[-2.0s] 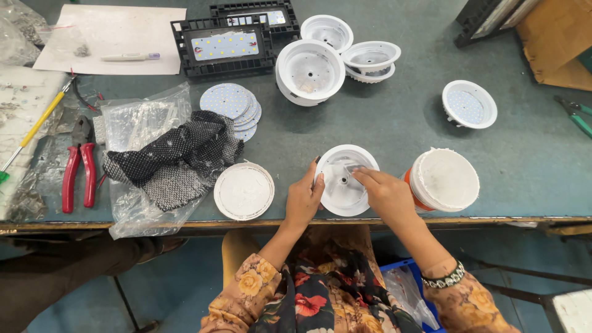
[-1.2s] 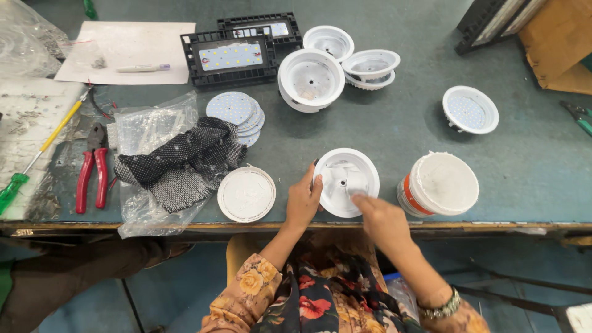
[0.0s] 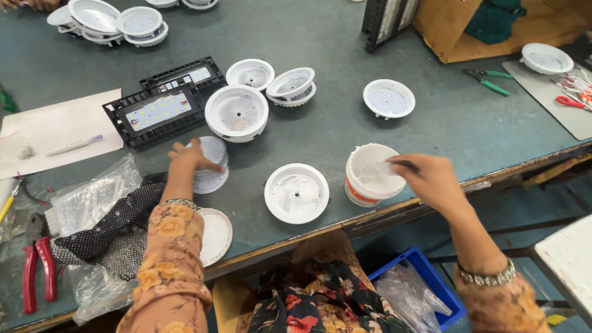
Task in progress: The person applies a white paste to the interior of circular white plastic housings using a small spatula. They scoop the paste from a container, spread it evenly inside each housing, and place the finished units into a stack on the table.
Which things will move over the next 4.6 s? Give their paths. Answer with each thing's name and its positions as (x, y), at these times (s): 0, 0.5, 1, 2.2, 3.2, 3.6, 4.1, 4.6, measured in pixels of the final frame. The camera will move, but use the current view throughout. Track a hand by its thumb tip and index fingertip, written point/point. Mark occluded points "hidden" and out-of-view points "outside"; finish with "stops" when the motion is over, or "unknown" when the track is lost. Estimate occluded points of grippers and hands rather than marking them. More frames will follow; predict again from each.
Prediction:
small metal spatula: (393, 167) (360, 175) (362, 165) (397, 153) (328, 210) (308, 207) (319, 198) (299, 187)
round LED board disc: (209, 151) (211, 152) (218, 153) (270, 173) (276, 195) (285, 206) (280, 210) (283, 217)
left hand: (224, 172)/(195, 140) (227, 167)/(203, 139) (226, 168)/(214, 139) (258, 175)/(274, 143) (261, 185)/(286, 161) (271, 189)/(298, 167) (269, 196)/(292, 168) (277, 201)/(301, 173)
right hand: (397, 166)/(393, 158) (363, 179)/(358, 177) (365, 170)/(360, 165) (398, 152)/(392, 145) (350, 217)/(337, 209) (336, 208)/(322, 205) (342, 201)/(332, 196) (326, 193)/(310, 189)

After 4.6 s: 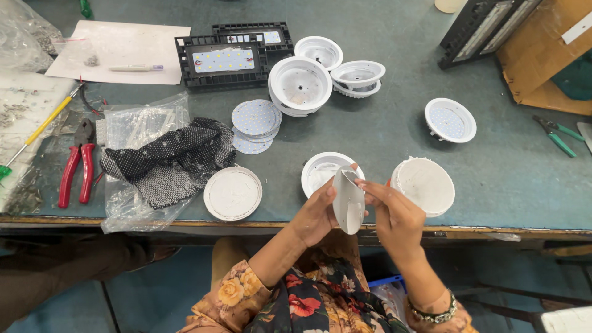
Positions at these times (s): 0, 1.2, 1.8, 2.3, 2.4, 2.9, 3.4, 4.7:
small metal spatula: (354, 179) (334, 215) (353, 219) (327, 209) (327, 218) (350, 199) (427, 192) (448, 179)
round LED board disc: (349, 201) (319, 204) (303, 190) (312, 199) (311, 200) (326, 204) (305, 189) (369, 216)
left hand: (330, 185)/(356, 167) (298, 166)/(343, 175) (274, 165)/(318, 162) (289, 192)/(319, 163) (289, 194)/(319, 163) (324, 229)/(327, 167) (281, 182)/(310, 156) (351, 189)/(380, 196)
right hand: (379, 194)/(366, 185) (356, 232)/(341, 228) (372, 228)/(366, 223) (348, 221)/(339, 215) (351, 224)/(341, 218) (353, 201)/(353, 189) (424, 192)/(429, 185) (449, 178)/(444, 172)

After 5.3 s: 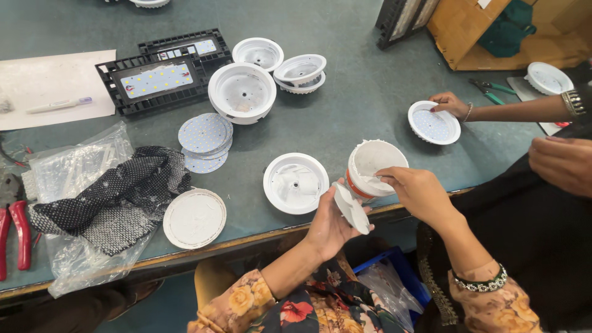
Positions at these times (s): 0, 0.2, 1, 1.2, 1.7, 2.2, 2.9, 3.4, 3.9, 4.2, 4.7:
small metal spatula: (379, 179) (385, 181) (357, 204) (348, 204) (333, 213) (337, 217) (321, 220) (327, 202) (317, 217) (339, 197) (335, 194)
round LED board disc: (352, 208) (353, 206) (327, 197) (326, 196) (320, 191) (311, 187) (303, 192) (301, 203) (300, 199) (305, 206) (310, 207)
left hand: (330, 186)/(349, 180) (330, 185)/(352, 179) (324, 218)/(315, 159) (326, 223)/(313, 157) (318, 210)/(304, 153) (302, 193)/(295, 154) (289, 191)/(290, 159) (290, 226)/(298, 162) (293, 220)/(292, 159) (302, 236)/(299, 166) (314, 247)/(307, 172)
right hand: (388, 181)/(380, 171) (389, 180)/(384, 172) (367, 208)/(363, 195) (359, 210)/(355, 196) (348, 219)/(343, 208) (359, 222)/(352, 213) (349, 216)/(340, 211) (344, 206)/(338, 197) (336, 223)/(329, 216) (350, 201)/(346, 191) (345, 193)/(340, 183)

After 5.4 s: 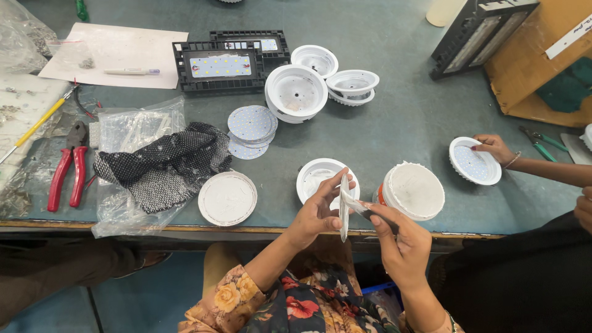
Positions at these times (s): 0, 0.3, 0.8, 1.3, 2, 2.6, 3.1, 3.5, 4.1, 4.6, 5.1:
small metal spatula: (364, 211) (356, 214) (347, 227) (354, 216) (363, 228) (412, 241) (445, 260) (465, 269) (442, 263) (399, 241) (408, 207)
round white plastic housing: (324, 185) (324, 185) (324, 185) (324, 185) (324, 185) (324, 185) (372, 140) (487, 137) stops
round LED board disc: (344, 207) (342, 205) (336, 198) (340, 205) (329, 184) (326, 192) (349, 144) (407, 142) (407, 142) hidden hidden
round white plastic housing: (352, 81) (352, 81) (352, 81) (352, 81) (352, 81) (352, 81) (352, 81) (352, 81) (382, 85) (352, 190) (357, 193)
left hand: (340, 225)/(346, 170) (336, 216)/(343, 170) (323, 196)/(338, 168) (321, 200)/(346, 173) (332, 193)/(330, 153) (310, 175)/(297, 157) (329, 148)/(323, 129) (380, 133)/(377, 116) (355, 103)/(356, 94) (315, 211)/(325, 206) (306, 174)/(297, 155)
right hand: (375, 217)/(371, 206) (372, 224)/(368, 213) (367, 240)/(362, 231) (377, 228)/(372, 219) (385, 242)/(382, 233) (433, 249)/(431, 237) (468, 269)/(460, 256) (488, 280)/(476, 269) (466, 269)/(454, 256) (419, 240)/(407, 229) (430, 213)/(420, 196)

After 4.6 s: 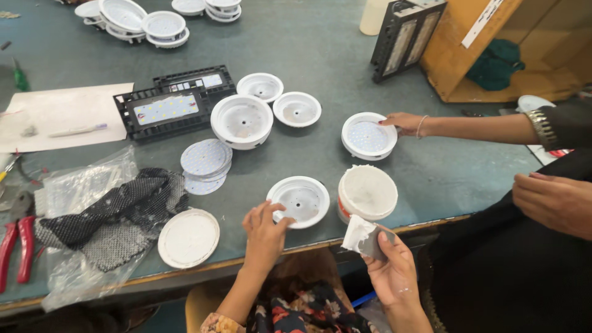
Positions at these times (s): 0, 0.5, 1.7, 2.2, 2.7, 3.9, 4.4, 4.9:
small metal spatula: (366, 239) (362, 205) outside hidden outside hidden hidden hidden
round white plastic housing: (298, 203) (303, 204) (350, 236) (350, 236) (350, 236) (315, 219) (351, 228) (332, 224)
left hand: (284, 228)/(292, 221) (271, 193)/(259, 176) (266, 185)/(260, 174) unknown
right hand: (384, 234)/(372, 225) (382, 207)/(372, 192) outside unknown

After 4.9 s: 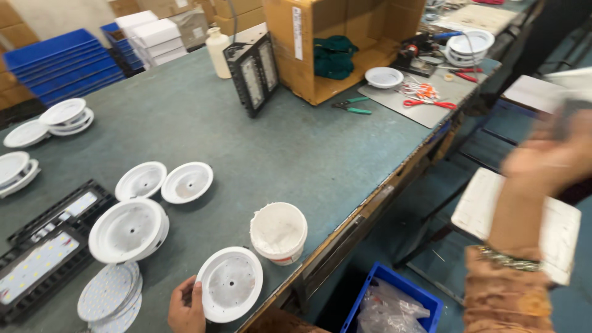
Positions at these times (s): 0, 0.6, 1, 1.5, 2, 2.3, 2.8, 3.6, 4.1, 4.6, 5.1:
small metal spatula: hidden (265, 300) (266, 264) (266, 256) (222, 278) (230, 286) (221, 274) (226, 284) (216, 288) (216, 281) (218, 316)
round white plastic housing: (230, 284) (200, 300) (152, 323) outside outside outside (131, 331) outside outside outside outside
left hand: (199, 283)/(193, 278) (206, 283)/(199, 281) (197, 303)/(189, 298) (186, 307)/(179, 300) (205, 294)/(203, 286) (201, 298)/(199, 289) (206, 297)/(203, 289) (197, 301)/(193, 294) (195, 298)/(193, 289) stops

